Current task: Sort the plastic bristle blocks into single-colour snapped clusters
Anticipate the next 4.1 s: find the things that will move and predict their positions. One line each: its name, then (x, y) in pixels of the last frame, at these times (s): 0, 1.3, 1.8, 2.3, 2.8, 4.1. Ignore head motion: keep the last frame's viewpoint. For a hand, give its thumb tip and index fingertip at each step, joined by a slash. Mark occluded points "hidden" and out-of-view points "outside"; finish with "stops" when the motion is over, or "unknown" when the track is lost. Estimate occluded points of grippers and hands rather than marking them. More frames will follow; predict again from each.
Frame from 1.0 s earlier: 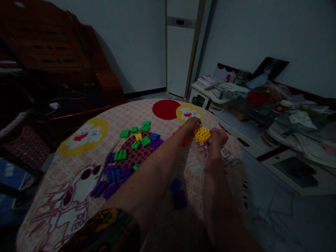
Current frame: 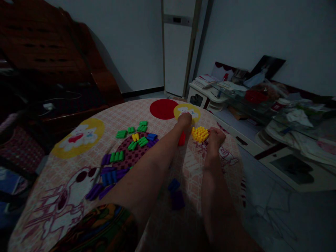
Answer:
yellow bristle block: (135, 137) (135, 137) (135, 137) (137, 135) (182, 117) hidden
left hand: (189, 122)/(191, 121) (197, 126)/(201, 126) (175, 121)/(178, 118) (143, 135)/(136, 134) (183, 118)/(182, 114) (127, 111)/(127, 109)
right hand: (211, 130)/(209, 128) (211, 130)/(209, 129) (210, 131)/(209, 130) (211, 132)/(210, 130) (213, 124)/(210, 125) (198, 121)/(197, 120)

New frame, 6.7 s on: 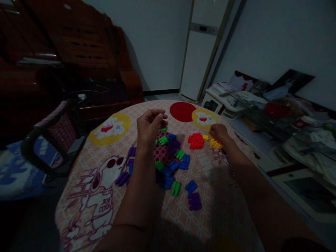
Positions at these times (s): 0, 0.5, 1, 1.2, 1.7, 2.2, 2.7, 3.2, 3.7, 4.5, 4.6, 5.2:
left hand: (164, 114)/(164, 113) (164, 115)/(163, 113) (164, 115)/(163, 113) (164, 115)/(164, 113) (153, 110)/(153, 109) (94, 105)/(94, 102) (161, 175)/(165, 166) (160, 172)/(162, 169) (159, 172)/(163, 169) (165, 176)/(169, 166) (169, 178)/(172, 169) (174, 184)/(178, 177)
right hand: (211, 131)/(210, 131) (205, 138)/(201, 135) (210, 136)/(207, 133) (210, 136)/(208, 135) (224, 129)/(222, 130) (196, 155)/(195, 159) (196, 154)/(194, 158) (197, 154)/(195, 158) (196, 155)/(193, 158) (187, 164)/(186, 160) (185, 167)/(183, 165) (179, 168)/(175, 166)

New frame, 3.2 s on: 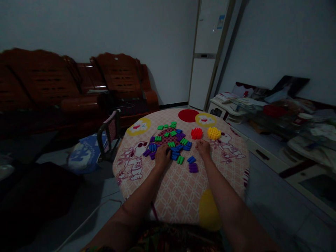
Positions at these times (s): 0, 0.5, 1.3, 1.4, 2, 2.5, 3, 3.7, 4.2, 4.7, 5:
blue bristle block: hidden hidden hidden hidden hidden hidden (201, 138) (220, 139) (221, 139) (225, 143) (225, 144)
left hand: (170, 152)/(171, 150) (169, 152)/(172, 150) (173, 154)/(176, 149) (175, 155)/(178, 150) (179, 159)/(182, 154) (167, 150)/(170, 147) (176, 156)/(179, 154) (178, 157)/(180, 154) stops
right hand: (197, 141)/(196, 145) (196, 142)/(194, 145) (189, 147)/(188, 145) (187, 148)/(186, 147) (183, 151)/(180, 150) (182, 151)/(178, 147) (201, 142)/(203, 141) (225, 144)/(226, 140) (221, 142)/(221, 139) (224, 143)/(224, 140) (224, 145)/(225, 143)

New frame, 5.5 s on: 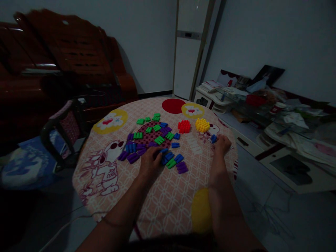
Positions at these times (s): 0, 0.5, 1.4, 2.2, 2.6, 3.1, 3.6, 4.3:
blue bristle block: (164, 151) (174, 140) (211, 139) (211, 141) (211, 141) hidden hidden hidden
blue bristle block: (177, 137) (177, 137) (177, 137) (192, 133) (201, 132) (209, 136) hidden hidden
left hand: (161, 153)/(164, 149) (172, 146)/(172, 142) (209, 143)/(210, 144) (178, 136)/(178, 134) (198, 134)/(199, 132) (207, 135)/(210, 134) (208, 137)/(212, 133) (183, 139)/(184, 135)

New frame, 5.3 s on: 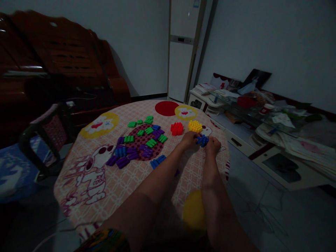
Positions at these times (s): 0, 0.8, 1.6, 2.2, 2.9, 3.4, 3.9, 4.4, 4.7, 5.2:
blue bristle block: (161, 160) (161, 160) (183, 143) (196, 133) (201, 138) hidden hidden hidden hidden hidden
blue bristle block: (171, 161) (171, 161) (171, 161) (171, 161) (171, 161) (171, 161) (174, 159) (195, 141) hidden hidden

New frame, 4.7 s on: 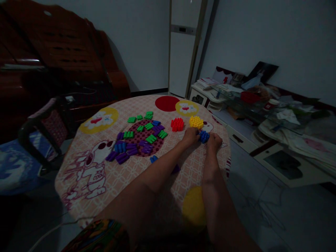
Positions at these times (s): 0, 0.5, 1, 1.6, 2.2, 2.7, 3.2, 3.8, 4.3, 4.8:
blue bristle block: (120, 147) (120, 147) (120, 147) (121, 145) (176, 139) (199, 135) hidden hidden hidden hidden
blue bristle block: (156, 122) (156, 122) (156, 122) (156, 122) (156, 122) (156, 122) (156, 122) (157, 122) (158, 121) (176, 137)
left hand: (198, 136)/(199, 134) (198, 140)/(200, 135) (170, 137)/(173, 132) (122, 147)/(119, 142) (173, 135)/(176, 130) (196, 129)/(198, 127) (195, 132)/(198, 131) (159, 119)/(159, 118) (160, 120)/(159, 118) (171, 130)/(173, 129)

